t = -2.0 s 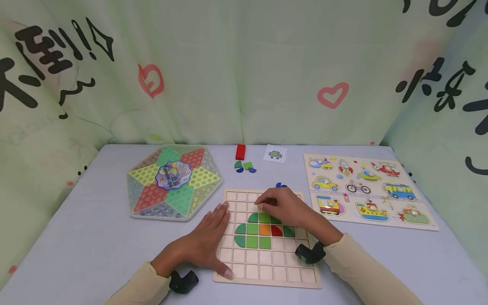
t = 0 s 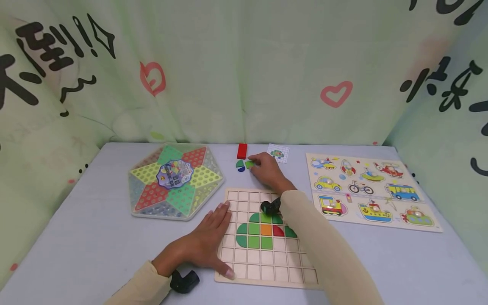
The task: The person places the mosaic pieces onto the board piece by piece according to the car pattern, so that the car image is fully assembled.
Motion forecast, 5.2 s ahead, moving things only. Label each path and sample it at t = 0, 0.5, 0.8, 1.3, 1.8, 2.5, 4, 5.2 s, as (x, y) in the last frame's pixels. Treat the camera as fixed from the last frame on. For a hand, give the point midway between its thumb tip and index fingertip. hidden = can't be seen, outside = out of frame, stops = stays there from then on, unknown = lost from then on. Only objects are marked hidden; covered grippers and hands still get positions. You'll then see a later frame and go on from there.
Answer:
light green square tile: (249, 164) (248, 166) (250, 165) (255, 163) (264, 173) (271, 209) (278, 243) (279, 244)
right hand: (257, 163) (253, 166) (256, 165) (262, 161) (269, 172) (277, 206) (280, 236) (261, 181)

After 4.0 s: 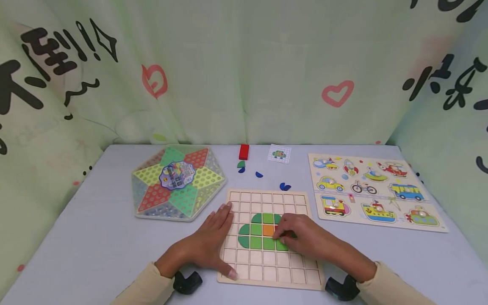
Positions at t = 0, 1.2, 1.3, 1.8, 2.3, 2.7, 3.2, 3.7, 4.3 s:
dark green quarter-circle tile: (241, 164) (241, 164) (241, 164) (240, 165) (240, 166) (244, 168) (258, 168) (262, 166) (270, 165)
right hand: (282, 237) (263, 182) (262, 176) (248, 166) (249, 168) (250, 168) (262, 170) (266, 168) (274, 165)

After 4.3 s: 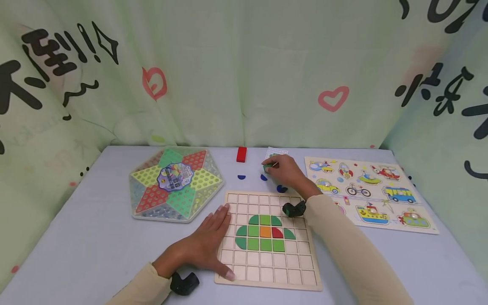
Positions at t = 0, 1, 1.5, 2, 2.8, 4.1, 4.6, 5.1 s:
dark green quarter-circle tile: (267, 167) (271, 197) (276, 216) (288, 242) stops
right hand: (271, 167) (275, 195) (280, 215) (292, 237) (291, 240) (291, 183) stops

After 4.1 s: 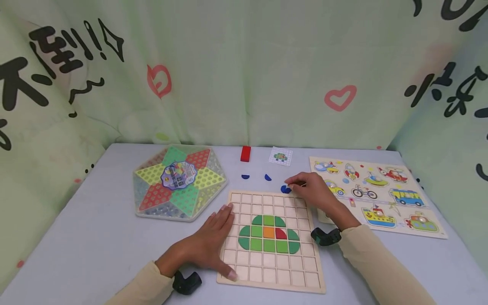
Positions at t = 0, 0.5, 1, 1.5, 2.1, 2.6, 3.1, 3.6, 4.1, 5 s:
blue semicircle tile: (288, 191) (287, 190) (288, 190) (286, 189) (292, 188) (296, 185) (295, 189) (295, 190) (288, 197) (282, 233)
right hand: (295, 184) (293, 186) (293, 186) (293, 187) (296, 186) (299, 184) (298, 187) (298, 190) (291, 198) (287, 234)

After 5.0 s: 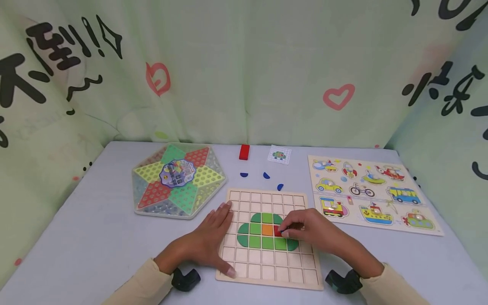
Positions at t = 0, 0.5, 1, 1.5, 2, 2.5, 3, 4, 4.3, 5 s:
blue semicircle tile: (281, 230) (278, 256) (280, 260) stops
blue semicircle tile: (280, 186) (280, 186) (280, 186) (280, 186) (280, 186) (279, 187) (278, 186) (286, 179) (287, 188) (284, 223)
right hand: (286, 231) (282, 254) (282, 257) (282, 236) (289, 194) (286, 183) (284, 185) (291, 179) (292, 187) (288, 223)

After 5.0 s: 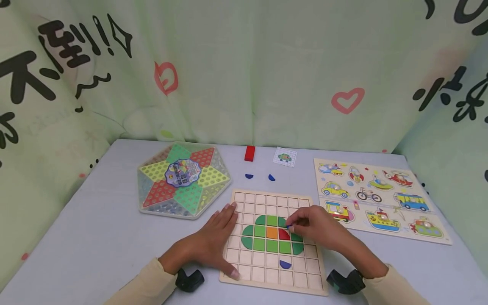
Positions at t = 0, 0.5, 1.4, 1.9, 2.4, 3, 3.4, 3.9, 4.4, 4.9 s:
blue semicircle tile: (288, 226) (284, 255) stops
blue semicircle tile: (271, 178) (271, 178) (271, 178) (271, 178) (271, 178) (271, 178) (270, 178) (264, 198) (261, 242) (257, 259)
right hand: (293, 226) (288, 252) (290, 239) (291, 196) (282, 175) (276, 176) (276, 178) (269, 198) (266, 238) (263, 255)

